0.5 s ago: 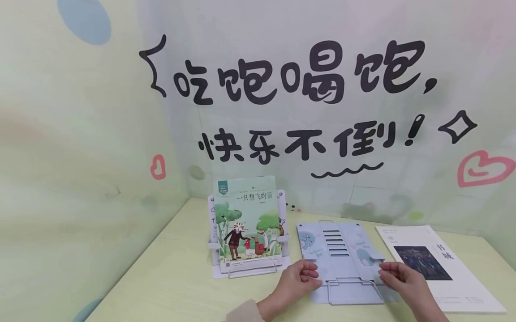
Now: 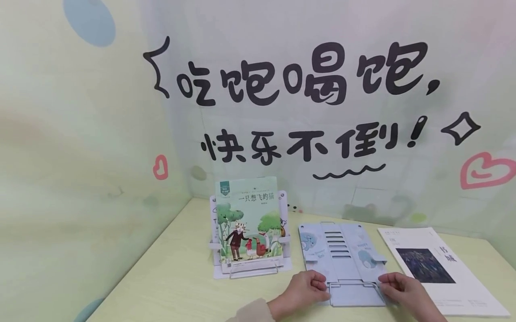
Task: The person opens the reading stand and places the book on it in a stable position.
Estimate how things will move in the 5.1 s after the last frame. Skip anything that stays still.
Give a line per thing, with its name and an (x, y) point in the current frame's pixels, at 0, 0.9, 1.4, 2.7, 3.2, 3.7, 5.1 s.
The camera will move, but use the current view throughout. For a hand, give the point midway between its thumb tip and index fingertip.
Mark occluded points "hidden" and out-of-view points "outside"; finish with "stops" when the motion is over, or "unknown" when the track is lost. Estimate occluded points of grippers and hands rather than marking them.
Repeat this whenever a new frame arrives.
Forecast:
left hand: (321, 289) (324, 293) (323, 292) (326, 299) (300, 250) (294, 247) (300, 249)
right hand: (372, 283) (369, 288) (370, 290) (376, 299) (384, 262) (376, 249) (371, 246)

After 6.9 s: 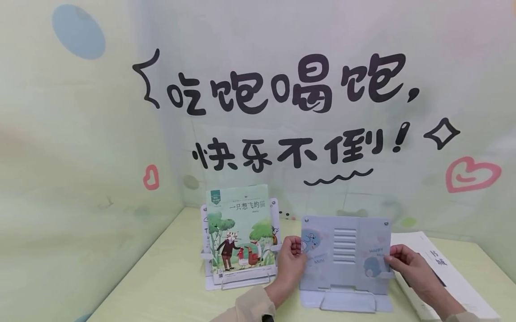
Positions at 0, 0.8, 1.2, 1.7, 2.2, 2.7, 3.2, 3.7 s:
light blue folding reading stand: (344, 256) (341, 257) (342, 256) (340, 260) (342, 263) (344, 268) (344, 279) (340, 288)
left hand: (297, 250) (324, 217) (343, 218) (351, 226) (355, 235) (359, 243) (361, 259) (361, 270)
right hand: (378, 255) (379, 261) (379, 265) (378, 274) (377, 280) (392, 269) (386, 269) (379, 281)

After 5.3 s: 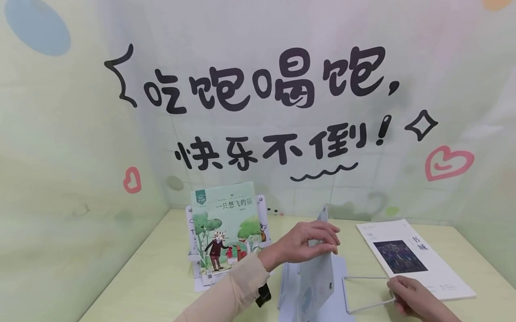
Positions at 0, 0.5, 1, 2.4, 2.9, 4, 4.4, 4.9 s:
left hand: (326, 249) (324, 249) (325, 250) (336, 253) (343, 256) (318, 222) (317, 226) (317, 227)

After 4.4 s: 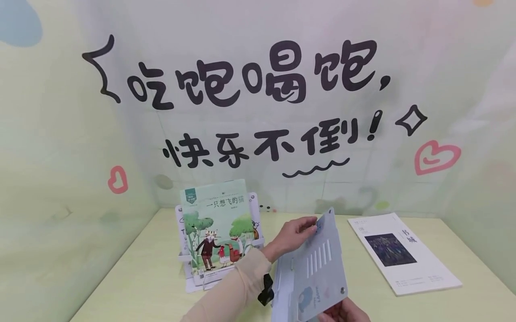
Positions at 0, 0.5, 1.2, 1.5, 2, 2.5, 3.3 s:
light blue folding reading stand: (316, 266) (317, 266) (324, 252) (323, 245) (322, 241) stops
left hand: (310, 223) (310, 224) (285, 222) (280, 224) (277, 231) (279, 236) (279, 237)
right hand: (310, 302) (315, 301) (365, 264) (362, 244) (354, 230) (353, 225) (351, 224)

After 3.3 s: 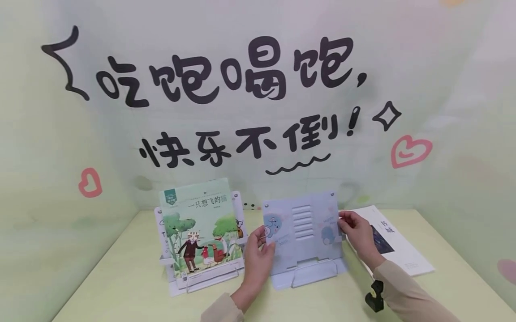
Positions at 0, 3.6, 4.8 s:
white book with dark cover picture: (381, 239) (384, 230) (306, 212)
left hand: (263, 235) (346, 265) (272, 228)
right hand: (332, 218) (398, 241) (331, 217)

